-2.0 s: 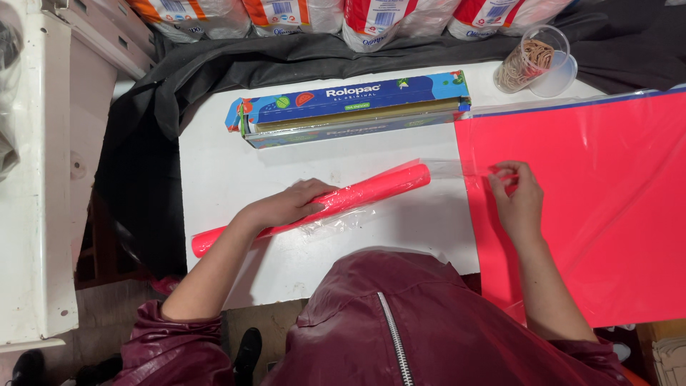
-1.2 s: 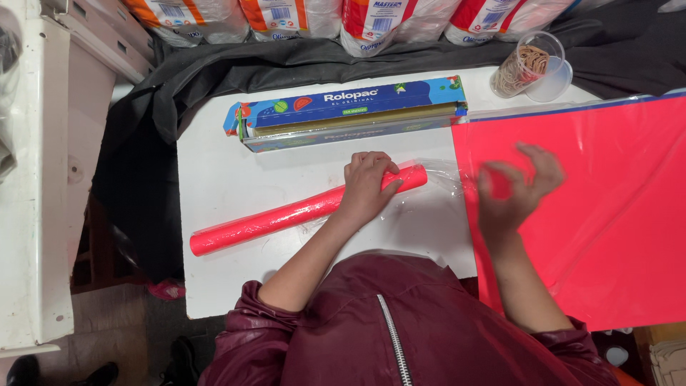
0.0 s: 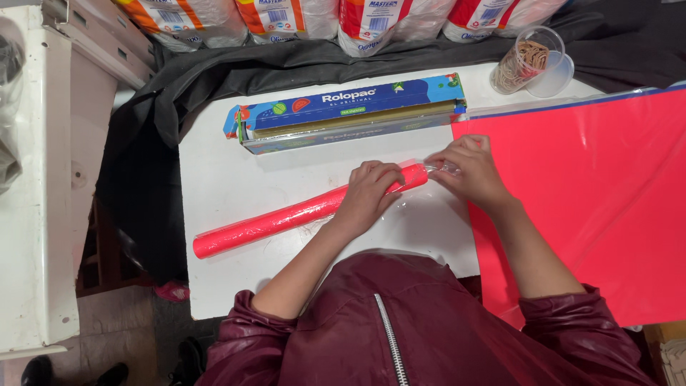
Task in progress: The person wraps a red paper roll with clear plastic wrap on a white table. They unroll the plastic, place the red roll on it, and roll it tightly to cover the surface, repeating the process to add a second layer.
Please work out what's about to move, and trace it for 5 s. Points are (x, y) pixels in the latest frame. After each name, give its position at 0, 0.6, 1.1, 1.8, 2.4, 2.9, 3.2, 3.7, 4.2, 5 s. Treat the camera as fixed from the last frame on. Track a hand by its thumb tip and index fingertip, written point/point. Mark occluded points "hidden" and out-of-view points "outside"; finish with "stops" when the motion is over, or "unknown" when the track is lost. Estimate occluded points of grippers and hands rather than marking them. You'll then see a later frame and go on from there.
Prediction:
red paper roll: (311, 211) (311, 207) (310, 200) (309, 201) (308, 201) (308, 200) (313, 202) (311, 198) stops
clear plastic wrap sheet: (390, 188) (384, 188) (386, 186) (385, 189) (389, 188) (388, 190) (388, 190) (381, 188) (374, 188) (372, 186)
left hand: (400, 194)/(402, 185) (354, 202)/(363, 188) (357, 199)/(363, 190) (363, 207)/(365, 201) (400, 191)/(402, 186) (425, 207)/(424, 192) (395, 196)/(392, 197) (404, 203)/(399, 185) (340, 206)/(338, 203) (353, 215)/(345, 203)
right hand: (430, 174)/(431, 161) (449, 171)/(447, 173) (441, 193)/(438, 182) (408, 211)/(409, 207) (448, 199)/(478, 185) (464, 186)/(466, 190) (464, 185)/(477, 183) (400, 188)/(408, 188) (400, 187)/(408, 187) (398, 182)/(410, 184)

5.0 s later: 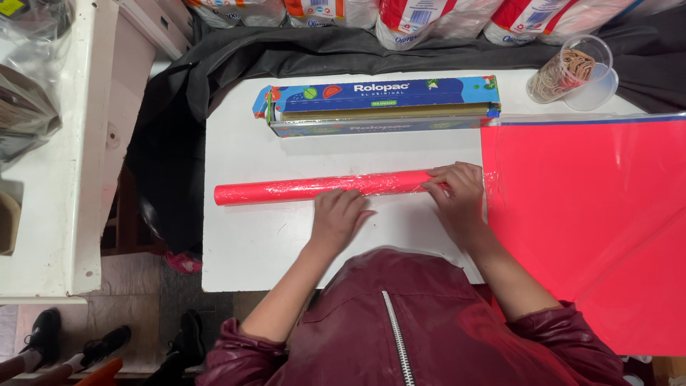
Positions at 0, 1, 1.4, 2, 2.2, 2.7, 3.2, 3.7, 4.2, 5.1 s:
red paper roll: (333, 188) (335, 188) (334, 189) (336, 185) (336, 184) (337, 185) (338, 184) (339, 190) (338, 192) (336, 207)
clear plastic wrap sheet: (394, 183) (394, 184) (394, 185) (394, 184) (394, 184) (394, 184) (394, 186) (395, 187) (396, 190) (395, 207)
left hand: (372, 211)/(365, 198) (360, 188)/(354, 188) (344, 188)/(339, 186) (353, 201)/(338, 174) (338, 186)/(331, 177) (332, 182)/(327, 181) (349, 179)/(346, 177) (344, 173)/(338, 178) (355, 177)/(364, 168) (370, 217)/(377, 195)
right hand: (422, 182)/(433, 186) (422, 179)/(433, 185) (421, 178)/(433, 183) (422, 178)/(433, 180) (422, 177)/(433, 179) (423, 177)/(433, 179) (424, 178)/(434, 179) (423, 178)/(433, 178) (424, 179)/(431, 172) (414, 219)/(407, 199)

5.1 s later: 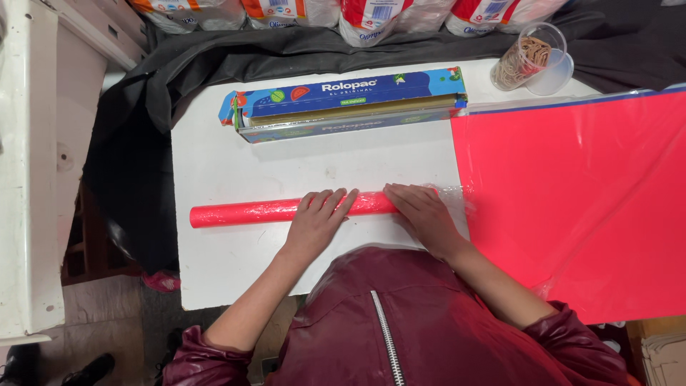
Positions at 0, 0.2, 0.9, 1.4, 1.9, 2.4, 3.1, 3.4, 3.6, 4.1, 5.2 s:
clear plastic wrap sheet: (373, 203) (374, 205) (386, 190) (387, 184) (387, 189) (382, 192) (379, 191) stops
left hand: (348, 214)/(354, 192) (334, 217)/(337, 194) (375, 206)/(383, 177) (373, 201)/(380, 172) stops
right hand: (392, 213)/(384, 193) (398, 217)/(395, 192) (484, 175)/(495, 148) (446, 185)/(456, 173) (461, 165)/(466, 163) (421, 181)/(420, 158) (435, 186)/(431, 186) (422, 184)/(427, 182) (430, 185)/(427, 182) stops

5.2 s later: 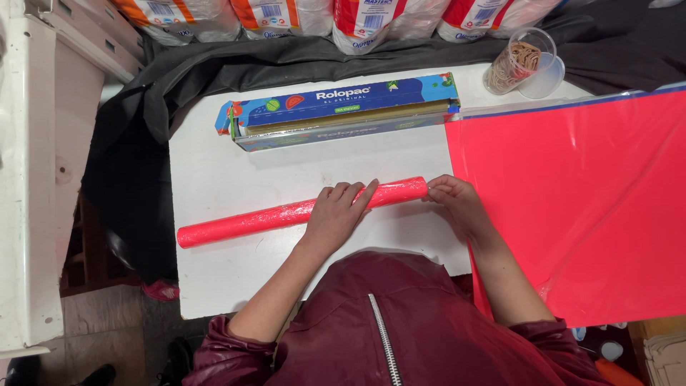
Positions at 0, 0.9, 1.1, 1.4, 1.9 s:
red paper roll: (303, 212) (308, 211) (301, 214) (352, 204) (421, 203)
clear plastic wrap sheet: (375, 195) (369, 200) (363, 204) (411, 194) (479, 194)
left hand: (368, 209)/(375, 183) (380, 212)/(392, 180) (383, 197)/(401, 167) (343, 206)/(362, 177) (290, 212)/(282, 219)
right hand: (431, 193)/(427, 188) (409, 183)/(407, 171) (402, 186)/(407, 184) (465, 170)/(466, 171) (565, 166)/(564, 151)

